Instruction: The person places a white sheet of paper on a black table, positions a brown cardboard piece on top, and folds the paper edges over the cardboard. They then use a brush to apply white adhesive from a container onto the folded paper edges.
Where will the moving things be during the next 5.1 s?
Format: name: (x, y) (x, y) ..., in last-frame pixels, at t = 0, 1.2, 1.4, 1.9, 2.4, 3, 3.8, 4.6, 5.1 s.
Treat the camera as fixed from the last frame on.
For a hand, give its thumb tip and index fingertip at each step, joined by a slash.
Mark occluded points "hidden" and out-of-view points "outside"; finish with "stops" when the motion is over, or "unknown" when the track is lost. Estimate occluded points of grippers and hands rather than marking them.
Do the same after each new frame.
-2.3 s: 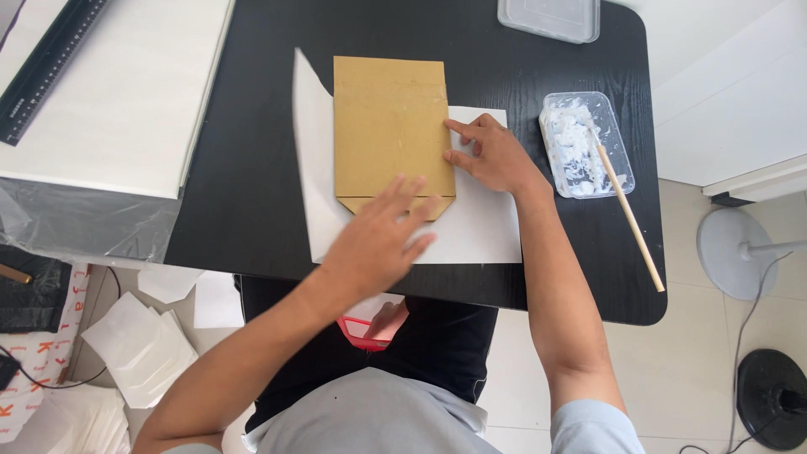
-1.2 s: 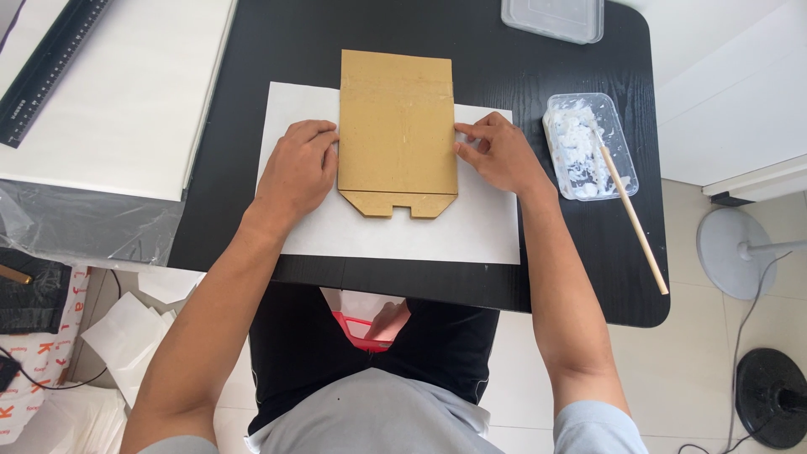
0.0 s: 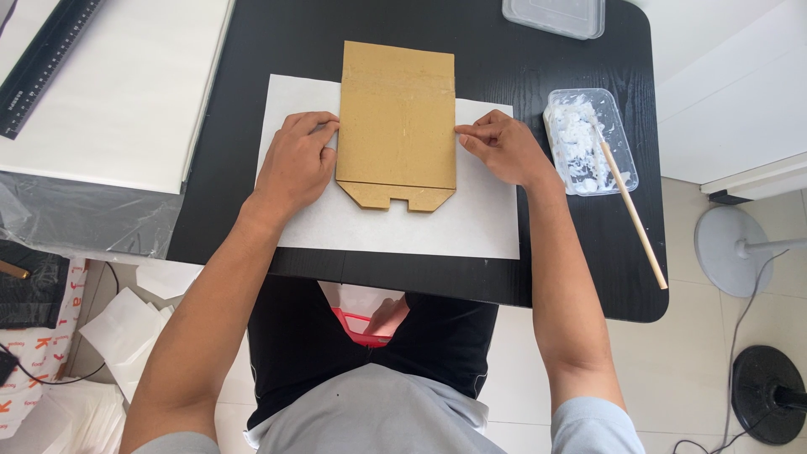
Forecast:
white sheet of paper: (391, 224) (391, 224) (391, 224) (391, 224) (390, 224) (390, 225) (394, 223) (395, 184) (392, 183)
brown cardboard piece: (397, 126) (396, 125) (397, 124) (397, 123) (397, 124) (398, 126) (398, 126) (422, 125) (418, 126)
left hand: (320, 148)/(338, 127) (320, 148)/(336, 123) (321, 148)/(336, 122) (321, 149)/(336, 122) (321, 149)/(336, 122) (299, 130)/(262, 103) (300, 117)/(287, 109) (393, 135)/(393, 129) (391, 141)/(396, 126)
right hand: (462, 137)/(461, 129) (464, 137)/(462, 130) (464, 137)/(462, 129) (464, 139)/(462, 128) (463, 139)/(462, 129) (464, 139)/(460, 116) (460, 147)/(471, 105) (458, 148)/(466, 117) (451, 141)/(454, 119)

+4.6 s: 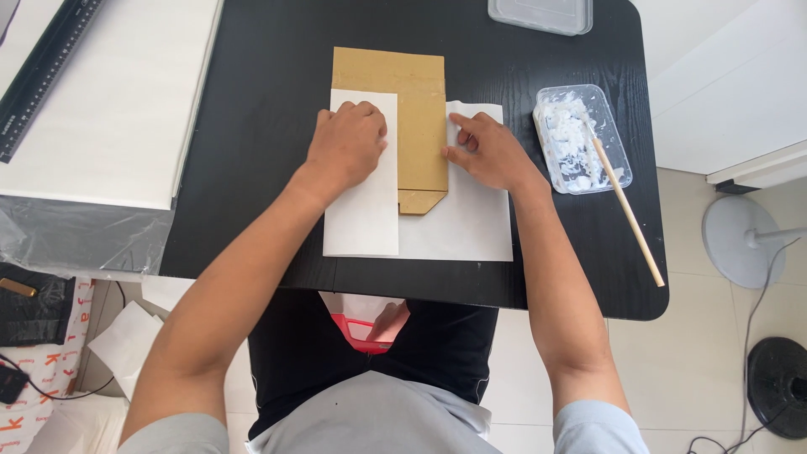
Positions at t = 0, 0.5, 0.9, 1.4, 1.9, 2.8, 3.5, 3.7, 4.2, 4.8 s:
brown cardboard piece: (410, 129) (405, 130) (405, 129) (406, 130) (402, 131) (403, 133) (402, 132) (403, 132) (404, 133) (364, 85)
left hand: (380, 140)/(380, 134) (378, 147)/(382, 131) (380, 148)/(390, 128) (381, 151)/(393, 124) (329, 129)/(341, 108) (372, 156)/(384, 131) (370, 156)/(383, 130) (371, 157)/(384, 130) (372, 158)/(385, 133) (373, 160)/(373, 119)
right hand: (445, 150)/(453, 119) (438, 144)/(442, 121) (436, 143)/(439, 122) (435, 143)/(438, 122) (439, 144)/(437, 122) (437, 139)/(436, 121) (456, 128)/(482, 79) (469, 126)/(501, 76) (436, 129)/(438, 139) (370, 168)/(394, 163)

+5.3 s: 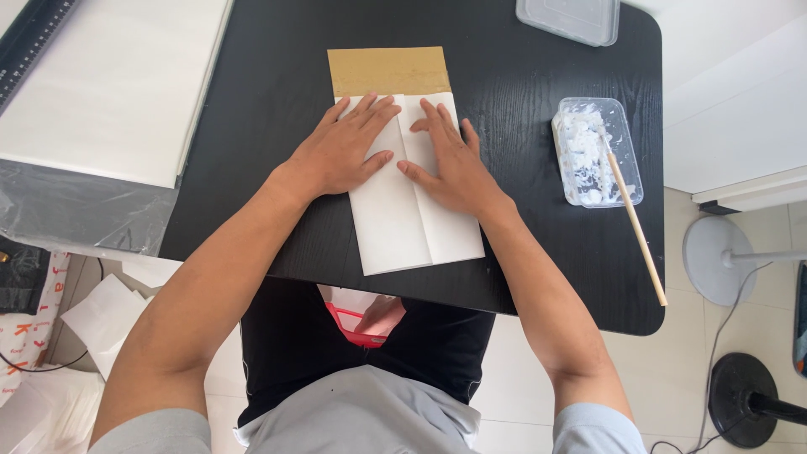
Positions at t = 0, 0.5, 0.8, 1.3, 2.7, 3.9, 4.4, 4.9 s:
white sheet of paper: (405, 187) (409, 179) (407, 179) (395, 239) (394, 239) (398, 241) (420, 240) (406, 188)
brown cardboard piece: (390, 74) (420, 129) (423, 128) (399, 133) (398, 133) (397, 136) (399, 136) (425, 133)
left hand: (391, 153)/(397, 109) (388, 150)/(394, 114) (372, 113)/(380, 89) (214, 11)/(277, 20) (345, 129)/(337, 100) (300, 107)/(274, 97) (316, 78)/(335, 94) (351, 152)/(379, 112)
right hand: (394, 163)/(414, 124) (557, 125)/(547, 96) (481, 151)/(473, 148) (452, 152)/(459, 125) (448, 158)/(456, 126) (452, 153)/(460, 121) (453, 152)/(462, 117) (452, 159)/(464, 119)

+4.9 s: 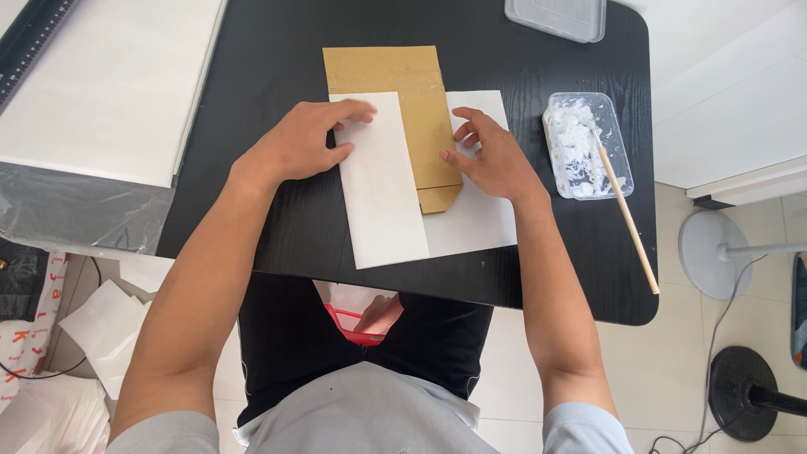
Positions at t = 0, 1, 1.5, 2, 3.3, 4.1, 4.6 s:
brown cardboard piece: (417, 129) (419, 127) (417, 127) (415, 127) (382, 73) (417, 108) (411, 101)
left hand: (345, 148)/(371, 108) (388, 164)/(401, 139) (387, 163)/(401, 139) (387, 164)/(400, 140) (391, 166)/(399, 124) (385, 167)/(389, 97) (389, 168)/(391, 100)
right hand: (444, 154)/(456, 114) (474, 136)/(497, 104) (463, 140)/(496, 97) (494, 136)/(534, 91) (385, 163)/(389, 127) (419, 190)/(403, 137) (385, 159)/(384, 125)

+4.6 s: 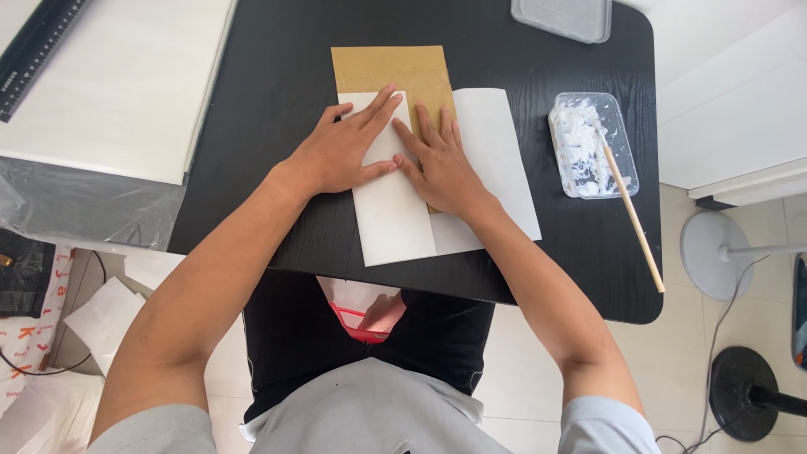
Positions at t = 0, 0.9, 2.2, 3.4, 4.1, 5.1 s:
brown cardboard piece: (420, 101) (407, 93) (406, 92) (410, 96) stops
left hand: (398, 167)/(400, 100) (335, 153)/(348, 115) (341, 118)/(338, 93) (348, 251)/(374, 218) (365, 309)/(390, 297) (390, 162)/(407, 146)
right hand: (393, 158)/(393, 125) (397, 153)/(393, 114) (400, 151)/(393, 115) (400, 151)/(391, 115) (399, 152)/(390, 115) (407, 142)/(397, 109)

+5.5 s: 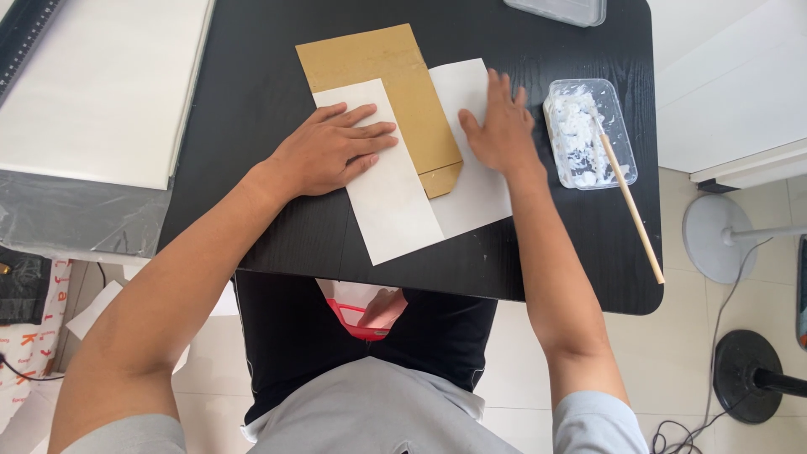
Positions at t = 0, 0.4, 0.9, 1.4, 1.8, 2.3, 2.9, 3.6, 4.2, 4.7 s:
white sheet of paper: (403, 166) (402, 167) (402, 168) (392, 170) (393, 168) (393, 168) (409, 181) (413, 178) (414, 182) (390, 198)
brown cardboard piece: (406, 106) (405, 107) (403, 107) (359, 62) (361, 62) (360, 64) (324, 107) (316, 123) (315, 125) (326, 105)
left hand: (374, 158)/(396, 140) (374, 159)/(396, 140) (379, 158)/(398, 143) (379, 161)/(391, 121) (379, 160)/(393, 130) (379, 160)/(397, 141) (402, 201)/(399, 167) (410, 204)/(398, 169) (406, 207)/(397, 173) (380, 209)/(383, 176)
right hand: (463, 111)/(489, 72) (472, 111)/(497, 71) (465, 123)/(472, 124) (387, 168)/(404, 168) (382, 173)/(401, 168) (402, 145)/(413, 114) (373, 164)/(415, 129) (410, 185)/(463, 158) (456, 207)/(507, 189) (465, 259)/(465, 216)

